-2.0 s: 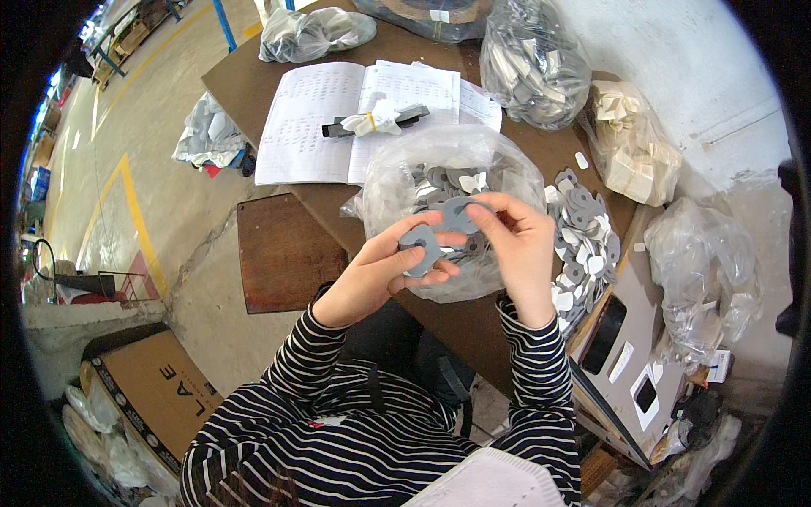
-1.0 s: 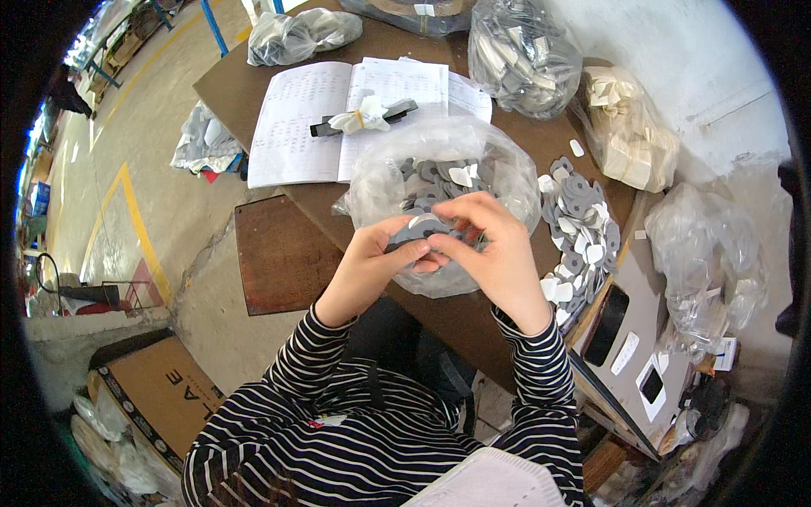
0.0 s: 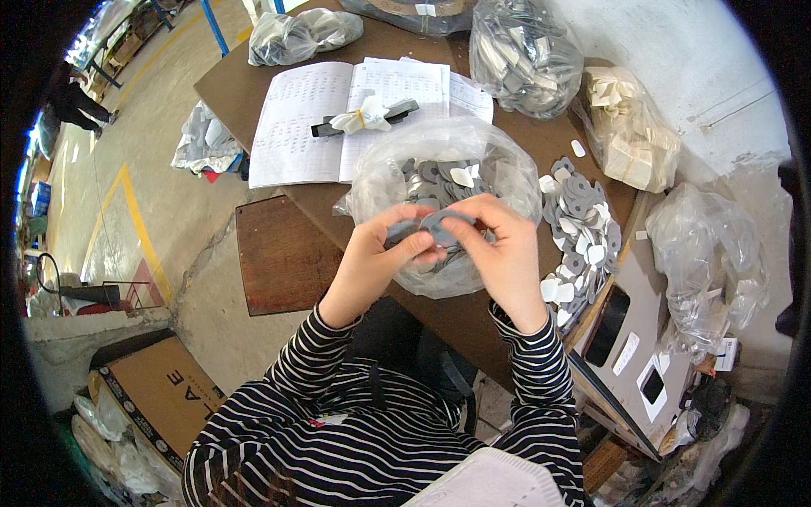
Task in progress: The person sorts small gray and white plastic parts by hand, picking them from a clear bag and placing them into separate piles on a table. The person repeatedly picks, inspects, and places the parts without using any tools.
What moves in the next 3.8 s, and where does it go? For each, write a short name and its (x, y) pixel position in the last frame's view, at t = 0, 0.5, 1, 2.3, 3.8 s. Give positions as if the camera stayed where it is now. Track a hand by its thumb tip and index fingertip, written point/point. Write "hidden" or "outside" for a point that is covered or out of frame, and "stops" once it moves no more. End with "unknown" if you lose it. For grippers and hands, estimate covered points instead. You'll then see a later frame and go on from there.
left hand: (423, 233)/(430, 214) (427, 242)/(435, 228) (419, 239)/(412, 181) (396, 219)/(406, 214) (402, 229)/(414, 224)
right hand: (452, 227)/(448, 209) (437, 236)/(434, 214) (463, 212)/(464, 189) (562, 163)/(566, 149) (595, 187)/(591, 181)

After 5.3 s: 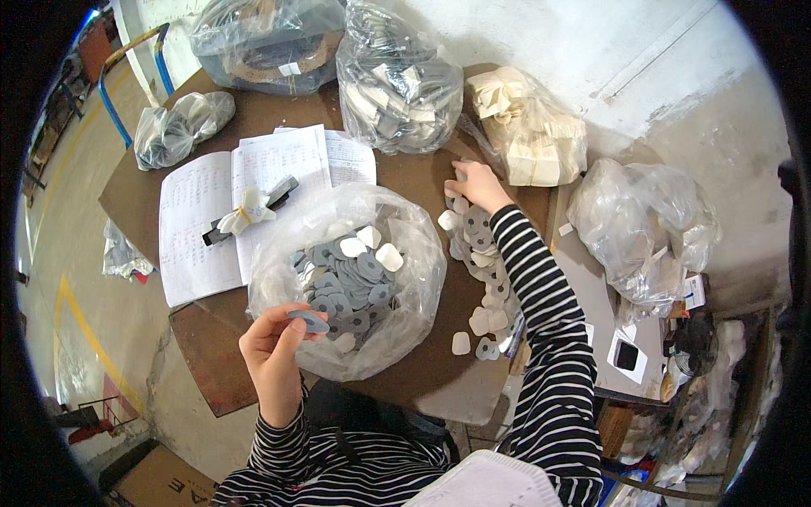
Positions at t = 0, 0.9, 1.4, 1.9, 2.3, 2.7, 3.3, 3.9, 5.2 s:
small stack of gray plastic parts: (308, 322) (320, 332) (372, 357) (464, 354) (459, 346) (462, 361) (466, 345) hidden hidden
gray and white plastic part: (460, 172) (471, 178) (464, 188) (455, 201) stops
white plastic part: (461, 343) (461, 343) (461, 343) (464, 339) (463, 339) (470, 357) (475, 332) (401, 330) hidden
small stack of white plastic parts: (483, 321) (483, 321) (483, 321) (483, 321) (486, 320) (483, 326) (486, 326) (414, 331) hidden
left hand: (295, 320)/(304, 307) (309, 330)/(318, 317) (365, 356)/(371, 342) (459, 355)/(462, 345) (448, 355)/(454, 332) (455, 366)/(464, 346) (448, 327)/(450, 292) (393, 328)/(399, 311) (484, 341)/(485, 309)
right hand: (450, 187)/(456, 164) (475, 179)/(470, 166) (446, 224)/(435, 186) (504, 332)/(507, 315) (491, 329)/(499, 302) (481, 330)/(485, 313) (472, 336)/(474, 316) (425, 332)/(423, 319) (486, 343)/(507, 309)

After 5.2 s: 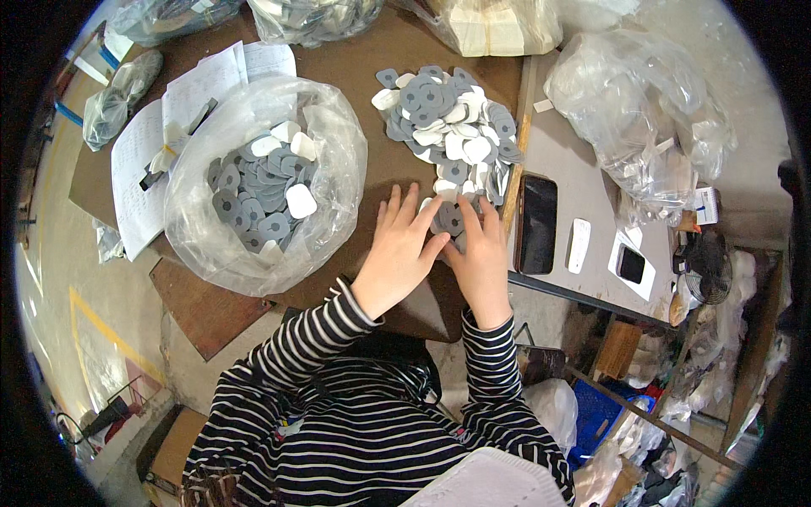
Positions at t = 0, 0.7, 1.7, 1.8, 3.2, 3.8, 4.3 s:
small bunch of white and gray plastic parts: (469, 203) (482, 203) (266, 210) (261, 210) (207, 237) hidden hidden
gray plastic part with center dot: hidden (448, 258) (448, 258) (448, 258) (448, 258) (452, 271) (411, 254)
white plastic part: hidden (467, 247) (467, 247) (467, 247) (467, 247) (467, 248) (490, 216)
left hand: (440, 238)/(438, 197) (430, 248)/(438, 220) (256, 216)/(249, 188) (249, 213)/(246, 187) (207, 237)/(211, 225) (439, 275)/(441, 263) (392, 267)/(383, 252)
right hand: (450, 240)/(469, 197) (481, 213)/(486, 195) (291, 218)/(294, 199) (287, 216)/(287, 199) (330, 197)/(339, 153) (467, 255)/(473, 226) (476, 222)/(480, 202)

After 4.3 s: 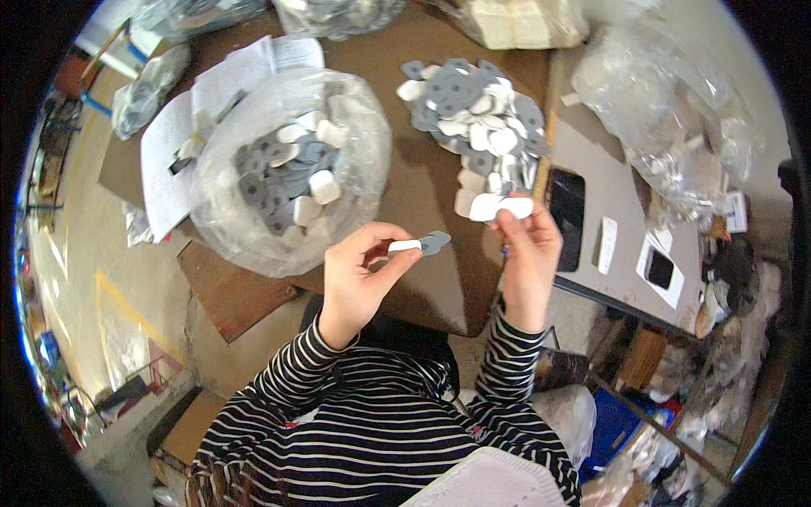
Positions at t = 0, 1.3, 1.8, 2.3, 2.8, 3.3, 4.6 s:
white plastic part: (514, 208) (255, 240) (373, 250) hidden hidden hidden hidden
white plastic part: hidden (458, 198) (395, 210) (400, 231) (400, 231) (400, 231) hidden
handful of gray and white plastic parts: hidden hidden hidden (527, 175) (537, 164) (424, 192) (238, 211)
left hand: (413, 255)/(405, 239) (266, 239)/(259, 228) (382, 254)/(385, 238) (271, 189)/(248, 161) (289, 213)/(290, 196) (380, 224)/(382, 162) (262, 201)/(270, 184)
right hand: (500, 214)/(505, 194) (467, 201)/(474, 169) (430, 216)/(426, 203) (511, 181)/(535, 157) (540, 174)/(549, 161) (443, 206)/(444, 177) (269, 223)/(265, 191)

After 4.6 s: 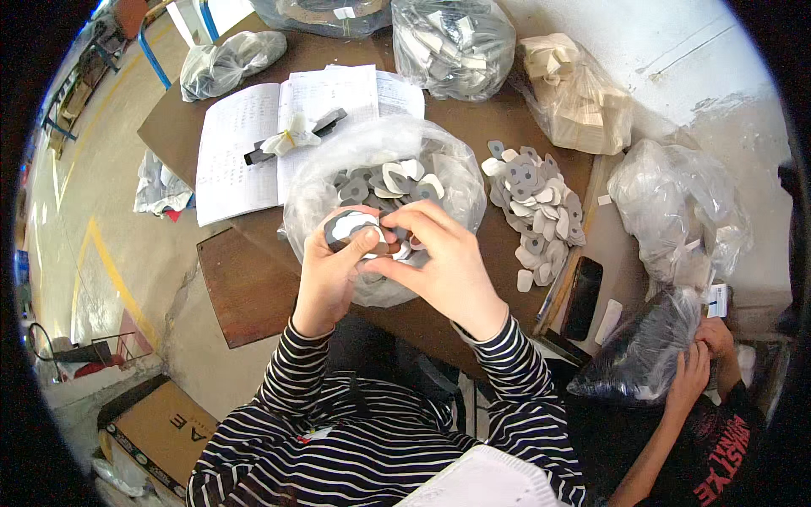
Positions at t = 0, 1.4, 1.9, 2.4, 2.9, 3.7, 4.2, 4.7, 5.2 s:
handful of gray and white plastic parts: (356, 233) (374, 230) (359, 233) (365, 230) (346, 228) (372, 241) (379, 239) (367, 242) (354, 239)
left hand: (385, 232)/(387, 218) (385, 241)/(381, 217) (372, 240)/(372, 218) (367, 225)/(372, 203) (348, 226)/(363, 199) (371, 235)/(377, 214) (381, 244)/(387, 210) (380, 251)/(380, 199) (365, 243)/(365, 195)
right hand: (392, 256)/(401, 227) (400, 218)/(398, 200) (421, 199)/(421, 178) (410, 227)/(404, 217) (411, 208)/(412, 183) (398, 228)/(399, 191) (406, 236)/(399, 216) (404, 226)/(406, 201) (416, 211)/(411, 197)

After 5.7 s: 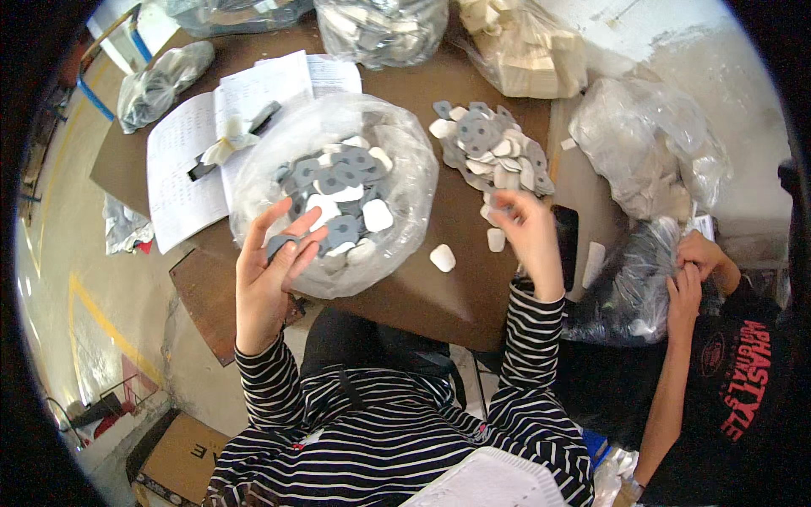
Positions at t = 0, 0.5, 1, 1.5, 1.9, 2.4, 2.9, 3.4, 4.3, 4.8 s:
white plastic part: (442, 259) (442, 259) (424, 268) hidden hidden hidden hidden hidden hidden hidden
handful of gray and white plastic parts: (285, 245) (406, 275) hidden hidden hidden hidden hidden hidden hidden hidden
handful of gray plastic parts: hidden hidden hidden (538, 181) (545, 177) (419, 202) (329, 232) (289, 226) (299, 225) (305, 227)
left hand: (293, 240)/(288, 201) (417, 277)/(430, 259) (425, 271)/(429, 254) (313, 196)/(311, 161) (325, 222)/(332, 205) (418, 211)/(424, 178) (339, 229)/(344, 207) (290, 221)/(302, 201) (301, 219)/(311, 189) (313, 225)/(315, 200)
right hand: (493, 213)/(496, 195) (473, 251)/(483, 232) (426, 281)/(436, 263) (534, 191)/(543, 164) (549, 186)/(549, 174) (441, 239)/(433, 203) (347, 233)/(334, 196) (342, 187)/(333, 165) (348, 176)/(343, 165) (340, 195)/(329, 174)

